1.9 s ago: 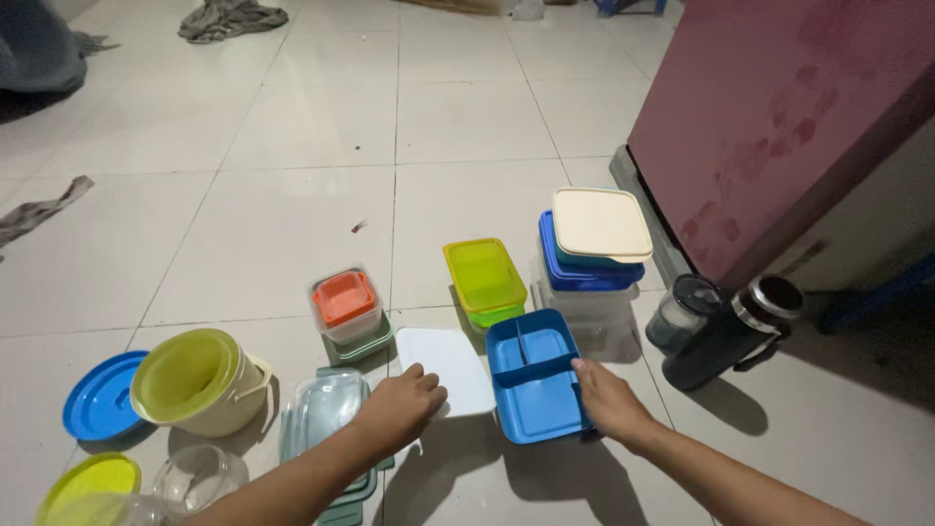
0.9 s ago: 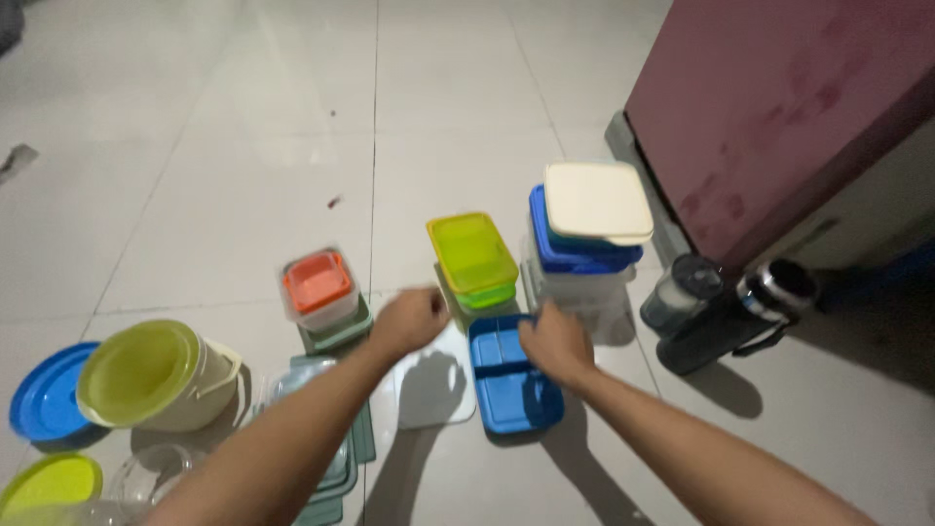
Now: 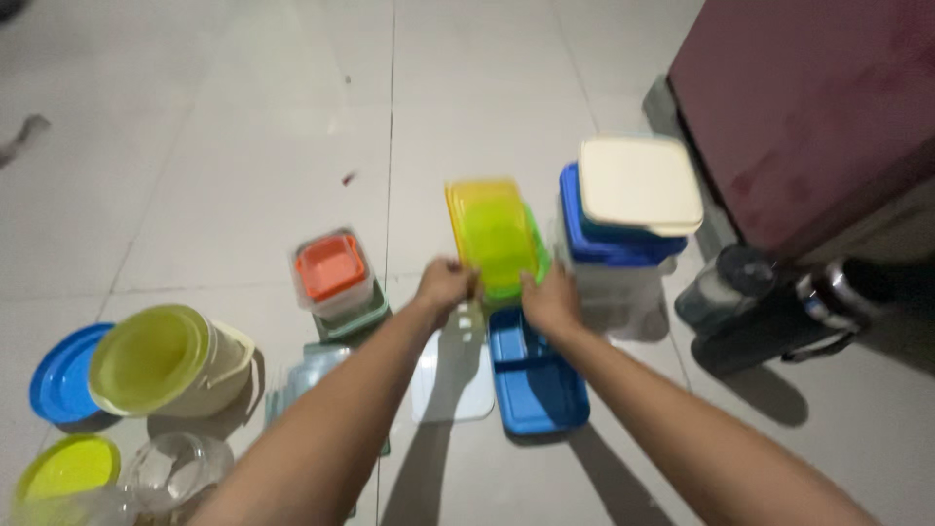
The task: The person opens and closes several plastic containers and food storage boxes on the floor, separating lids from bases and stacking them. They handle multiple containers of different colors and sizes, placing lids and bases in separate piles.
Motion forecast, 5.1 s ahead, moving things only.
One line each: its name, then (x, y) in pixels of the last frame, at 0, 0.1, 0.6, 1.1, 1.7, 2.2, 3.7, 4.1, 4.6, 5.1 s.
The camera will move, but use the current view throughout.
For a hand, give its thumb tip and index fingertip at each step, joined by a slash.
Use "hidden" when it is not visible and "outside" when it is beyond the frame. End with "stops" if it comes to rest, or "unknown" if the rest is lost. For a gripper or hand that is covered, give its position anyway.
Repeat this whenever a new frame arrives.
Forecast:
yellow rectangular lid: (491, 234) (488, 243) (526, 175) (486, 242) (422, 334) (422, 383) stops
green translucent container base: (519, 248) (519, 248) (519, 248) (519, 248) (489, 259) (517, 263) (526, 386) stops
lime green rectangular lid: hidden hidden hidden hidden hidden (469, 263) (488, 258) (481, 172) (431, 223) (448, 290)
clear rectangular container base: (501, 324) (501, 324) (501, 324) hidden hidden hidden (496, 307) (487, 246) (494, 266) (507, 300)
left hand: (478, 268)/(478, 274) (472, 272)/(466, 276) (471, 231)/(468, 214) (455, 194)/(469, 168) (408, 328)/(399, 309) (452, 296)/(432, 295) (478, 285)/(462, 290) (452, 223)/(447, 208) (375, 143)/(368, 143) (428, 143)/(441, 160)
right hand: (520, 272)/(546, 262) (518, 282)/(534, 274) (551, 203)/(545, 206) (544, 215)/(550, 167) (517, 281)/(515, 294) (532, 319)/(525, 309) (527, 300)/(537, 284) (510, 201)/(538, 195) (481, 218)/(477, 186) (518, 186)/(446, 205)

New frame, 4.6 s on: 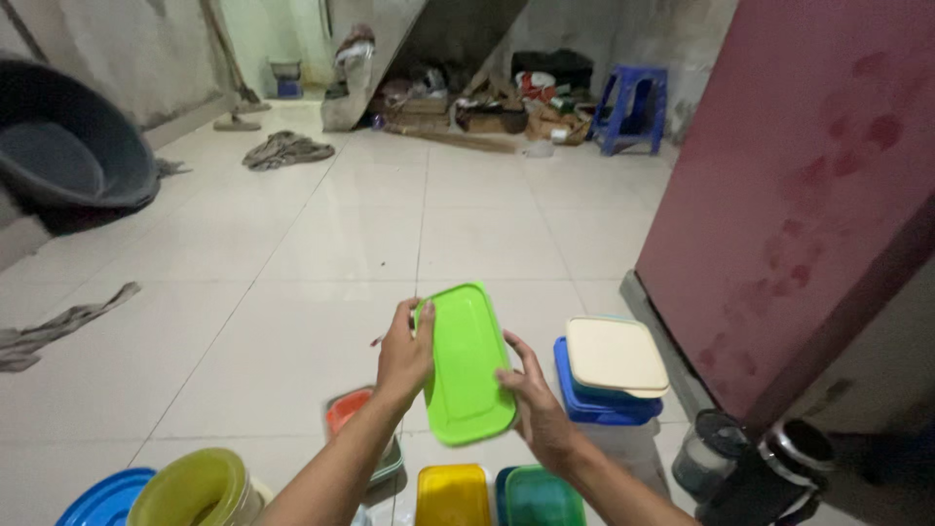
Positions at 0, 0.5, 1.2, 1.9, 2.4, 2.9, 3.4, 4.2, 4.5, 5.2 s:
lime green rectangular lid: (467, 364) (481, 416) (491, 432) (488, 400) (482, 363) (470, 344) (431, 311) (462, 430) (449, 481) (446, 483)
clear rectangular container base: (515, 397) (525, 423) (537, 427) (533, 397) (517, 375) (502, 351) (534, 324) (529, 452) (554, 499) (547, 512)
left hand: (432, 308)/(424, 307) (472, 311)/(478, 321) (519, 307)/(510, 316) (488, 284)/(485, 297) (456, 279)/(467, 311) (463, 291)/(478, 317) (396, 277)/(423, 302) (431, 411)/(447, 427) (425, 460)/(423, 466) (510, 461)/(498, 470)
right hand: (506, 360)/(501, 337) (531, 339)/(482, 351) (534, 331)/(489, 333) (535, 320)/(488, 328) (540, 307)/(489, 308) (496, 333)/(502, 292) (545, 330)/(575, 273) (558, 411)/(544, 408) (578, 455)/(570, 459) (569, 474)/(587, 476)

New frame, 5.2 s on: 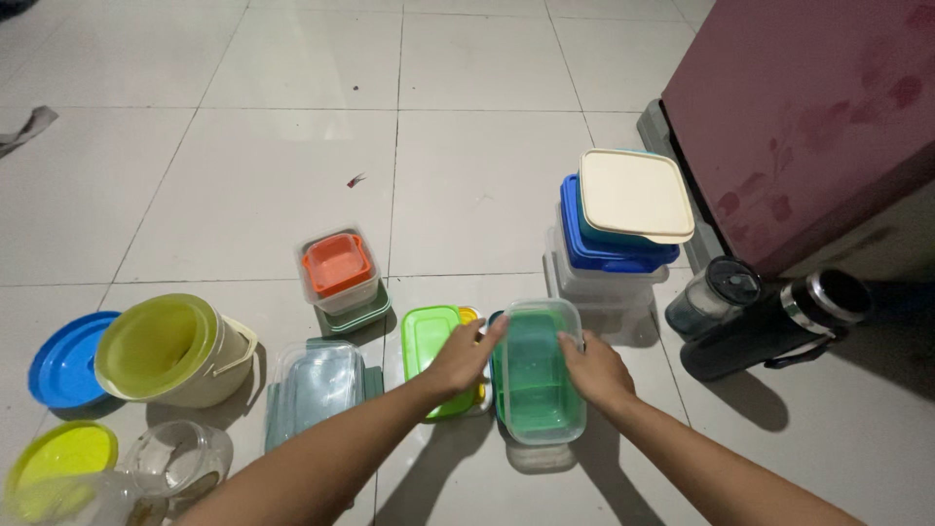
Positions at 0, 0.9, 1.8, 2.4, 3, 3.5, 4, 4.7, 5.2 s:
cream square lid: (634, 194) (634, 194) (634, 194) (637, 202) (696, 97) outside outside outside outside
teal divided lunch box base: (611, 237) (611, 237) (611, 237) (651, 152) outside outside hidden outside outside
left hand: (503, 322)/(487, 329) (506, 319)/(474, 335) (637, 49)/(644, 76) (617, 180)/(586, 169) (619, 107)/(610, 106) (902, 157)/outside outside outside outside
right hand: (563, 334)/(579, 336) (546, 350)/(583, 341) (836, 145)/(799, 146) (696, 204)/(715, 210) (766, 143)/(764, 131) outside outside (865, 58)/outside (818, 68)/(812, 8)

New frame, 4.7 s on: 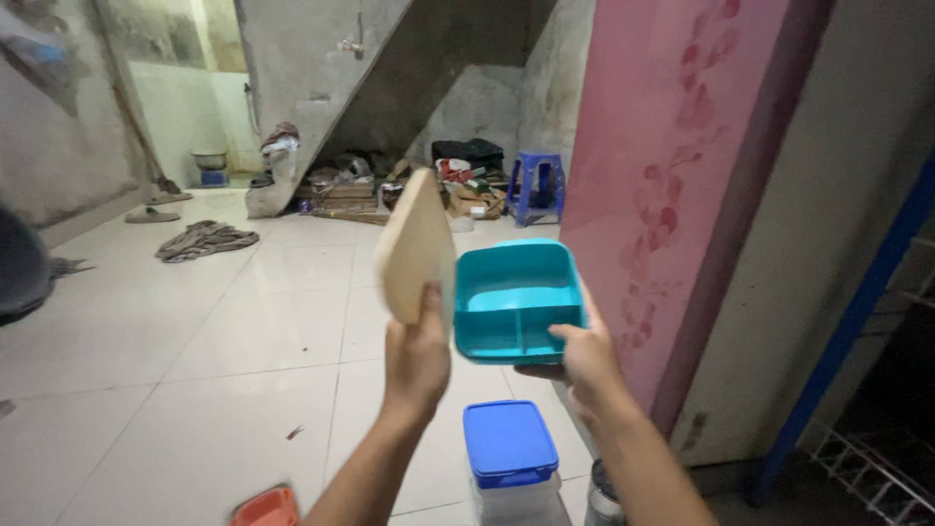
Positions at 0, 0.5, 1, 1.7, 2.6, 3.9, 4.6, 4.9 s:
cream square lid: (416, 251) (370, 289) outside outside outside stops
teal divided lunch box base: (519, 301) (510, 300) (472, 337) (444, 357) (418, 448) outside stops
blue square lid: (510, 437) (510, 437) (510, 437) (510, 437) (510, 437) (510, 437) (494, 433) (500, 421)
left hand: (432, 287)/(450, 293) (360, 305)/(382, 298) outside outside (353, 466)/(368, 480) (446, 508)/(449, 502) (465, 450)/(448, 459) (474, 453)/(466, 457)
right hand: (554, 326)/(569, 281) (550, 326)/(545, 294) (537, 321)/(515, 322) (511, 346)/(498, 349) (494, 417)/(484, 421) outside (538, 447)/(558, 446) (542, 441)/(553, 436)

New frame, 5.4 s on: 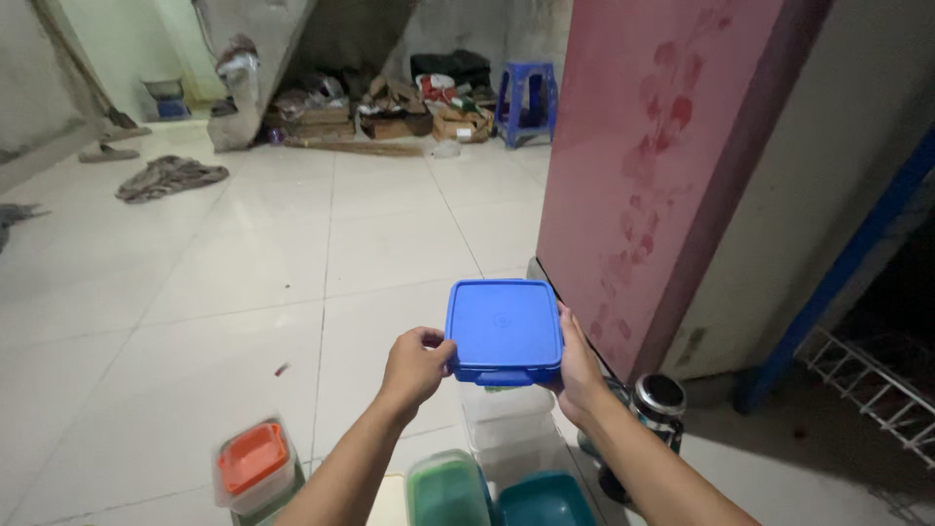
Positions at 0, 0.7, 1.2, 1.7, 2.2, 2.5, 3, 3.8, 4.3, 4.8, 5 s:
blue square lid: (504, 324) (513, 269) (509, 282) (525, 287) (464, 273) (379, 416) (389, 398) (347, 490) (369, 498) stops
dark blue square container base: (505, 376) (509, 348) (505, 358) (522, 362) (539, 344) (536, 459) outside (529, 488) stops
clear square container with green label: (507, 405) (507, 405) (507, 405) (507, 405) (507, 405) (507, 405) (507, 405) (483, 384) (490, 357) (444, 353) (457, 366)
left hand: (451, 345)/(450, 346) (453, 269)/(435, 255) (445, 264)/(439, 250) (453, 280)/(454, 271) (408, 277)/(412, 259) (344, 395)/(352, 391) (365, 393)/(375, 390) (323, 516)/(334, 514) (378, 469)/(373, 473) (447, 282)/(439, 265) (444, 277)/(443, 260)
right hand: (568, 310)/(549, 301) (593, 268)/(544, 263) (577, 285)/(530, 286) (560, 303)/(530, 305) (576, 307)/(554, 312) (577, 422)/(570, 438) (580, 502)/(599, 496) (546, 395)/(570, 388) (559, 372)/(556, 374) (533, 304)/(528, 297) (569, 295)/(531, 289)

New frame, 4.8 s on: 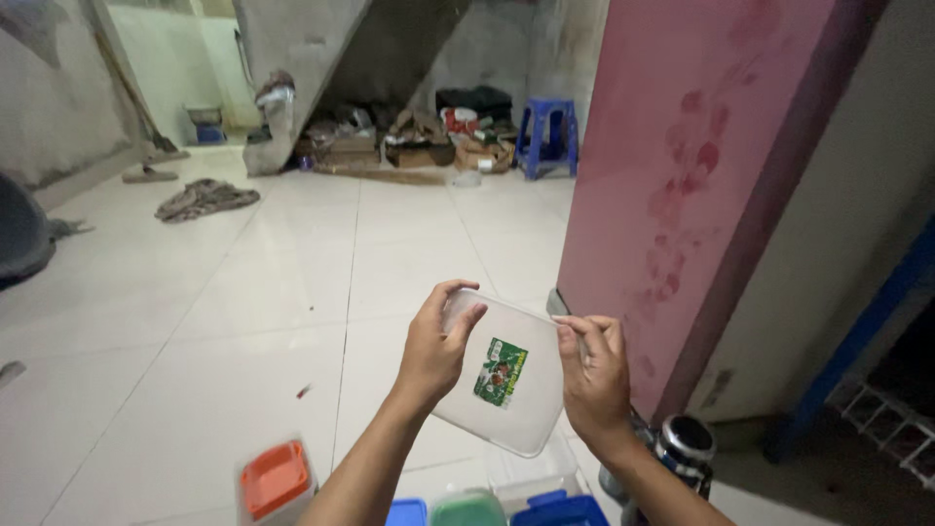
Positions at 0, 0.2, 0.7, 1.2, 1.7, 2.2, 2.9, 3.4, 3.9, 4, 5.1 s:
clear square container with green label: (500, 371) (516, 374) (495, 388) (493, 389) (482, 401) (496, 379) (507, 369) (483, 379) (495, 375) (499, 374) (505, 348)
left hand: (482, 306)/(475, 290) (483, 301)/(481, 286) (483, 305)/(459, 283) (475, 305)/(459, 285) (523, 350)/(528, 319) (503, 329)/(499, 303) (472, 298)/(464, 268) (438, 335)/(442, 321) (454, 323)/(450, 306) (440, 331)/(434, 312) (456, 295)/(448, 272)
right hand: (565, 331)/(559, 324) (604, 323)/(564, 315) (566, 356)/(548, 333) (565, 355)/(548, 333) (504, 378)/(511, 314) (527, 351)/(540, 306) (542, 359)/(562, 319) (524, 359)/(534, 310) (528, 356)/(542, 290) (534, 355)/(545, 290) (538, 349)/(578, 282)

